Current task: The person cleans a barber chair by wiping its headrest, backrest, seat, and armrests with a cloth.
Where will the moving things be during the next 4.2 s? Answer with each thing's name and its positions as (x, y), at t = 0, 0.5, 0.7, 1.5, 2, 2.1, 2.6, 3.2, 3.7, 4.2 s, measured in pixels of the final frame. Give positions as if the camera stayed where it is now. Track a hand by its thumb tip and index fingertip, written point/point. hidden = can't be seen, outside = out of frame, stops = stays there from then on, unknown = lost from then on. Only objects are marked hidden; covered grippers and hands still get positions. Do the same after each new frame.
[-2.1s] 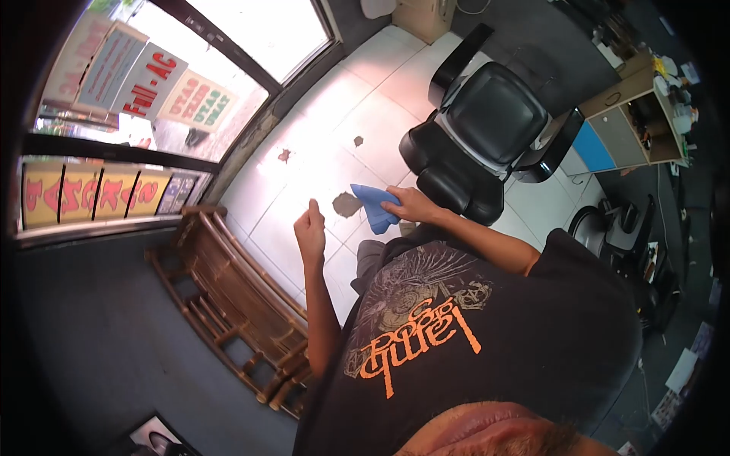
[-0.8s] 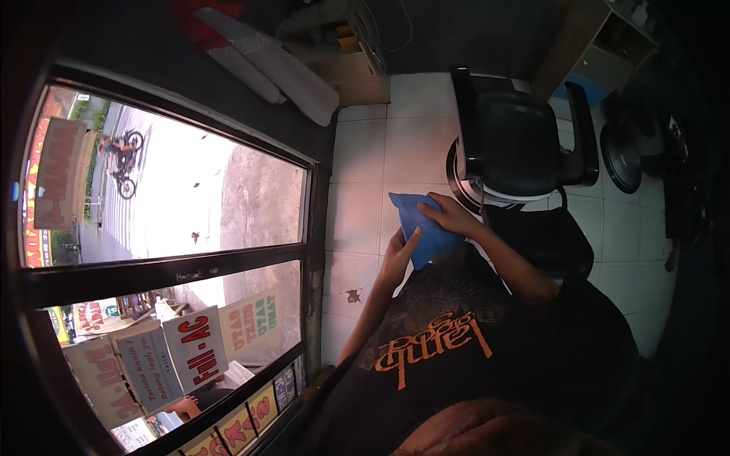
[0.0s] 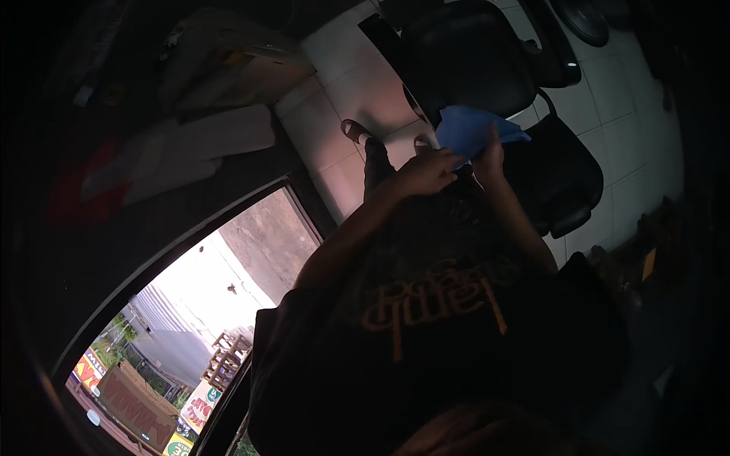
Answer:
blue cleaning cloth: (473, 131) (450, 111) (414, 62) (428, 100) (426, 95) (424, 93) (416, 86) stops
left hand: (453, 177)/(459, 159) (323, 145)/(324, 144) (301, 166)/(303, 168) (306, 144)/(311, 148) (255, 40)/(267, 45) (183, 54)/(205, 51) (89, 183)/(128, 196) (92, 150)/(136, 177) (85, 167)/(117, 200) (83, 168)/(115, 202)
right hand: (495, 122)/(473, 119) (439, 103)/(453, 96) (399, 56)/(413, 39) (431, 130)/(413, 114) (423, 90)/(432, 92) (421, 90)/(429, 81) (418, 84)/(424, 72) stops

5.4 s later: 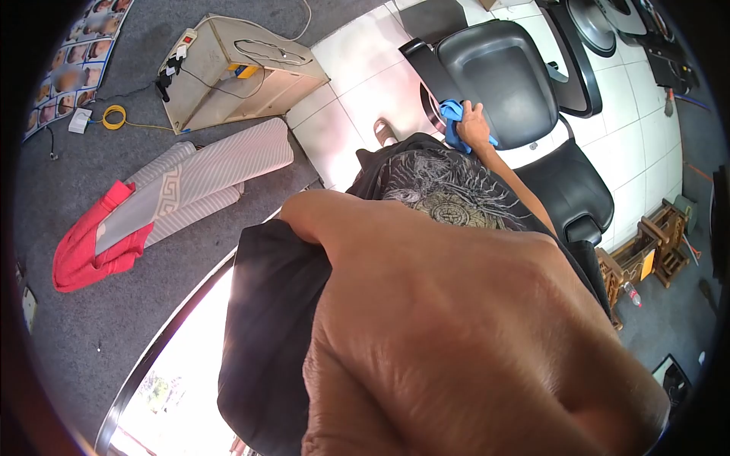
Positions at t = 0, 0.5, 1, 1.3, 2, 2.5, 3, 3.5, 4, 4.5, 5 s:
blue cleaning cloth: (455, 120) (450, 105) (440, 121) (409, 135) (401, 38) (429, 52) (399, 66) (425, 60) (451, 100) (373, 72) (435, 143)
left hand: outside (501, 166)/(524, 156) (436, 129)/(424, 109) (409, 124)/(408, 127) (403, 38)/(398, 36) (432, 72)/(431, 64) (421, 79)/(417, 71) (434, 81)/(434, 73) (450, 116)/(456, 107) (391, 81)/(392, 77) (430, 137)/(435, 136)
right hand: (460, 120)/(464, 106) (457, 119)/(460, 109) (439, 112)/(436, 116) (434, 91)/(440, 83) (443, 78)/(447, 78) stops

